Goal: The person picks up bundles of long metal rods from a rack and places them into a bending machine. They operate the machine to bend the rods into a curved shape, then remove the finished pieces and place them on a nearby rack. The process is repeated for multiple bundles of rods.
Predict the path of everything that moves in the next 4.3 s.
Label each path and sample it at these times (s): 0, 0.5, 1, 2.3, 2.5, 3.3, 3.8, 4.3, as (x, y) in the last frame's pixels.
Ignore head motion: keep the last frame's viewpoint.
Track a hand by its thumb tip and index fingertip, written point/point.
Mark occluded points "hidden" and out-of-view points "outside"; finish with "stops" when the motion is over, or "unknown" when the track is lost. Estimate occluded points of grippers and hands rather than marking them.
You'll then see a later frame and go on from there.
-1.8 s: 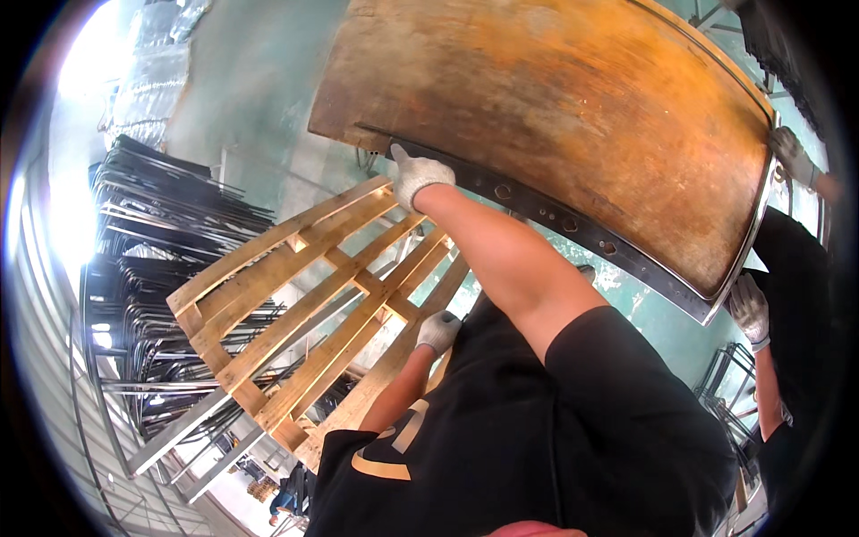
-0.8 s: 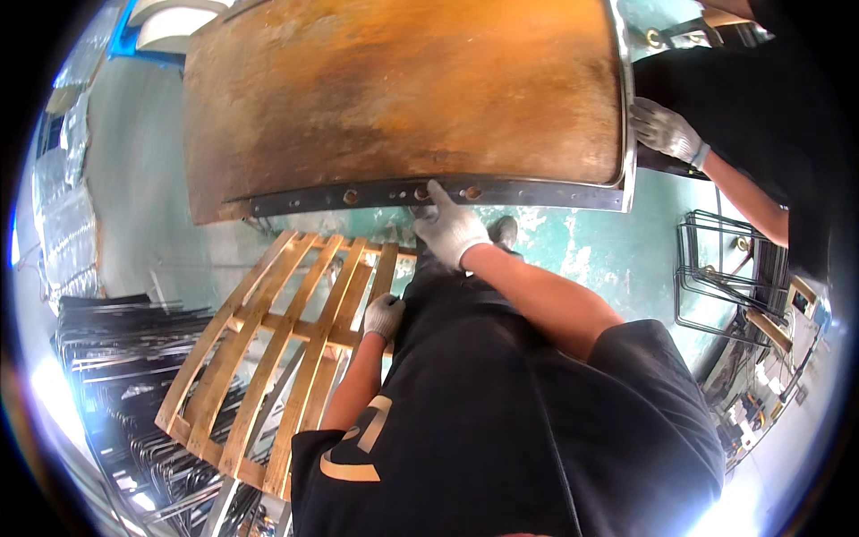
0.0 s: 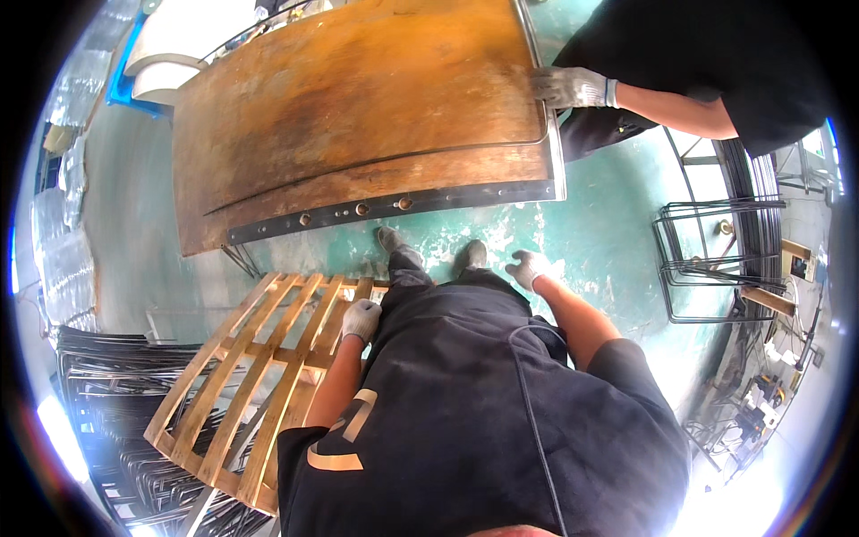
left hand: (377, 308)/(373, 311) (386, 296)/(383, 300) (393, 287)/(390, 291) (385, 297)/(382, 300) (386, 297)/(384, 301) (387, 296)/(384, 299) (389, 300)/(387, 301) (389, 306)/(383, 306)
right hand: (509, 266)/(517, 256) (520, 272)/(527, 265) (522, 261)/(527, 244) (529, 275)/(536, 266) (530, 280)/(538, 272) (531, 271)/(537, 264) (527, 267)/(533, 254) (415, 245)/(400, 212)

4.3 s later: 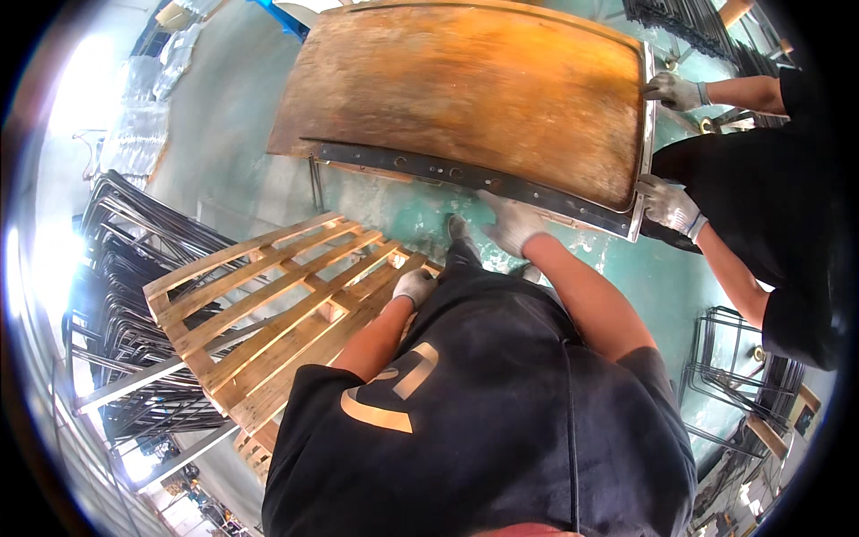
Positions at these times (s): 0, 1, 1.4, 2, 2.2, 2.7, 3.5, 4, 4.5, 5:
left hand: (436, 280)/(430, 279) (422, 274)/(418, 274) (429, 269)/(424, 268) (427, 272)/(422, 271) (429, 270)/(425, 269) (432, 267)/(428, 267) (429, 270)/(423, 270) (431, 268)/(426, 271) (435, 268)/(430, 268) (444, 253)/(440, 254)
right hand: (489, 227)/(487, 193) (561, 296)/(570, 286) (560, 307)/(569, 302) (561, 298)/(569, 293) (562, 300)/(570, 295) (564, 304)/(573, 301) (563, 304)/(573, 300) (564, 301)/(572, 298) (565, 304)/(574, 301) (566, 311)/(574, 306)

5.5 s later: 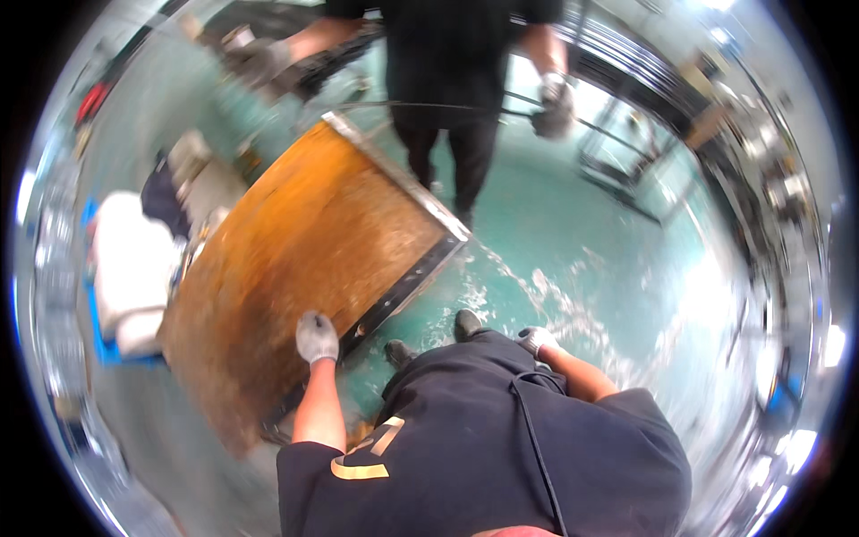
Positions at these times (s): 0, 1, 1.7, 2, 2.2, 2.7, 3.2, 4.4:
left hand: (320, 316)/(318, 318) (433, 307)/(430, 302) (541, 255)/(538, 254) (547, 217)/(544, 217) (549, 210)/(545, 211) (587, 200)/(583, 202) (598, 142)/(594, 145) (596, 96)/(590, 94)
right hand: (513, 343)/(522, 336) (534, 363)/(535, 363) (565, 363)/(567, 365) (591, 322)/(590, 328) (592, 317)/(593, 320) (625, 265)/(624, 269) (644, 218)/(643, 225) (649, 141)/(666, 147)

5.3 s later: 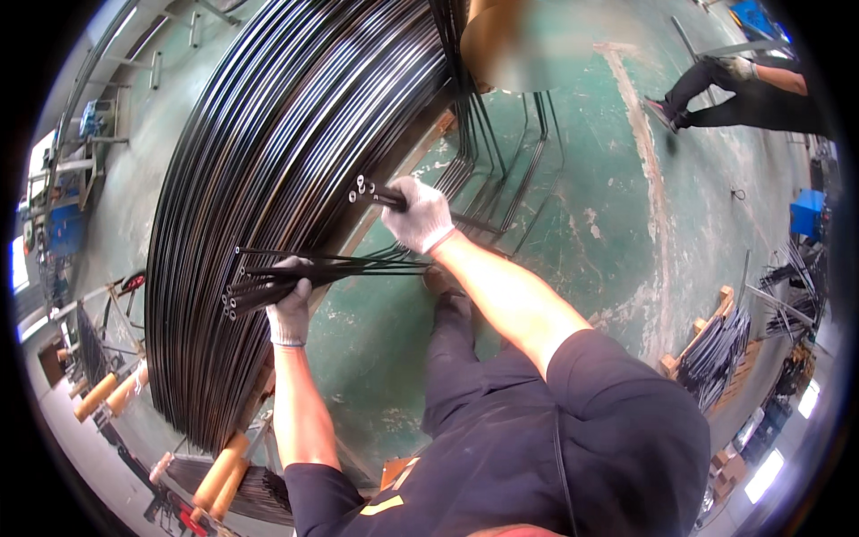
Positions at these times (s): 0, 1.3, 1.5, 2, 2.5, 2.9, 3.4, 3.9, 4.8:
bundle of U-shaped black metal rods: (376, 248) (402, 291) (435, 317) (468, 288) (486, 268) (510, 277) (524, 266) (551, 211) (719, 253)
left hand: (307, 284)/(296, 260) (404, 325)/(392, 312) (454, 336)/(444, 321) (436, 285)/(443, 277) (479, 272)/(476, 263) (539, 299)/(528, 278) (548, 271)/(555, 256) (558, 223)/(570, 214) (771, 306)/(776, 297)
right hand: (392, 200)/(395, 192) (392, 280)/(395, 271) (421, 317)/(428, 301) (488, 315)/(495, 305) (522, 299)/(524, 297) (537, 297)/(535, 295) (596, 290)/(561, 280) (702, 291)/(659, 250) (709, 332)/(733, 336)

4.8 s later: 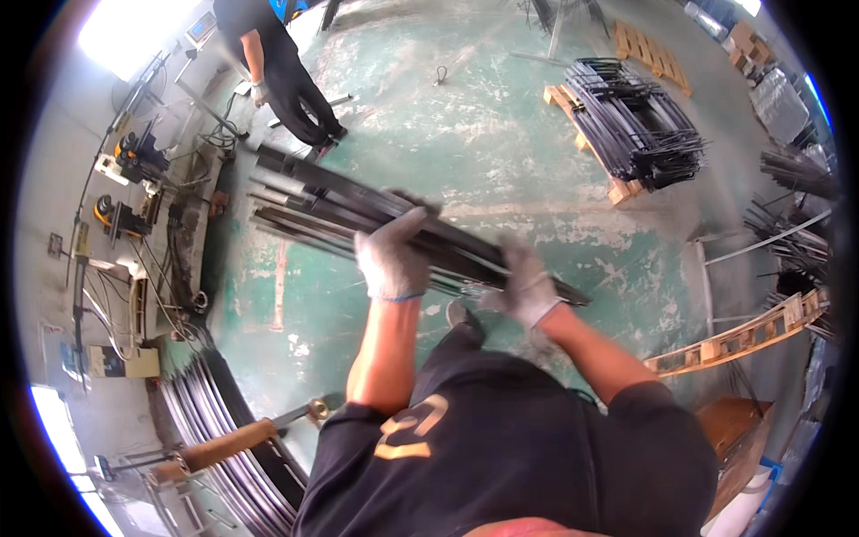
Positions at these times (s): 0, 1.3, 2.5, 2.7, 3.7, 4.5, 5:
bundle of U-shaped black metal rods: (409, 239) (430, 2) outside outside outside outside outside
left hand: (416, 219)/(409, 197) outside outside outside outside outside outside
right hand: (486, 288)/(505, 234) (464, 14)/(455, 20) outside outside outside outside outside

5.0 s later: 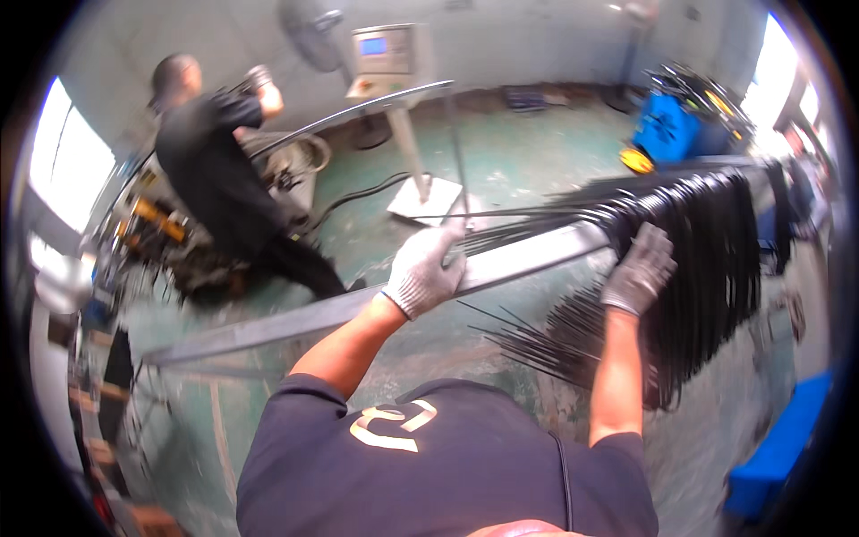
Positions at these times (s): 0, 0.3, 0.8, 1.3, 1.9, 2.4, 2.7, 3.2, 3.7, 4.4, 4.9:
bundle of U-shaped black metal rods: (591, 268) (604, 267) (373, 328) (373, 328) (373, 328) (373, 328) (373, 328) hidden hidden hidden hidden
left hand: (458, 258)/(455, 247) (369, 306)/(363, 301) (355, 401)/(349, 395) (290, 477)/(292, 475) (220, 431)/(221, 430) (197, 400)/(201, 399) (188, 390)/(193, 389) (164, 386)/(169, 388) (162, 378)/(166, 379) (153, 402)/(157, 403) (135, 407)/(137, 407)
right hand: (634, 260)/(647, 230) (661, 240)/(673, 211) (485, 263)/(493, 238) (286, 303)/(304, 288) (192, 364)/(190, 347) (170, 362)/(176, 355) (160, 356)/(164, 352) (178, 337)/(183, 334) (159, 349)/(163, 345) (142, 367)/(142, 362) (140, 387)/(139, 384)

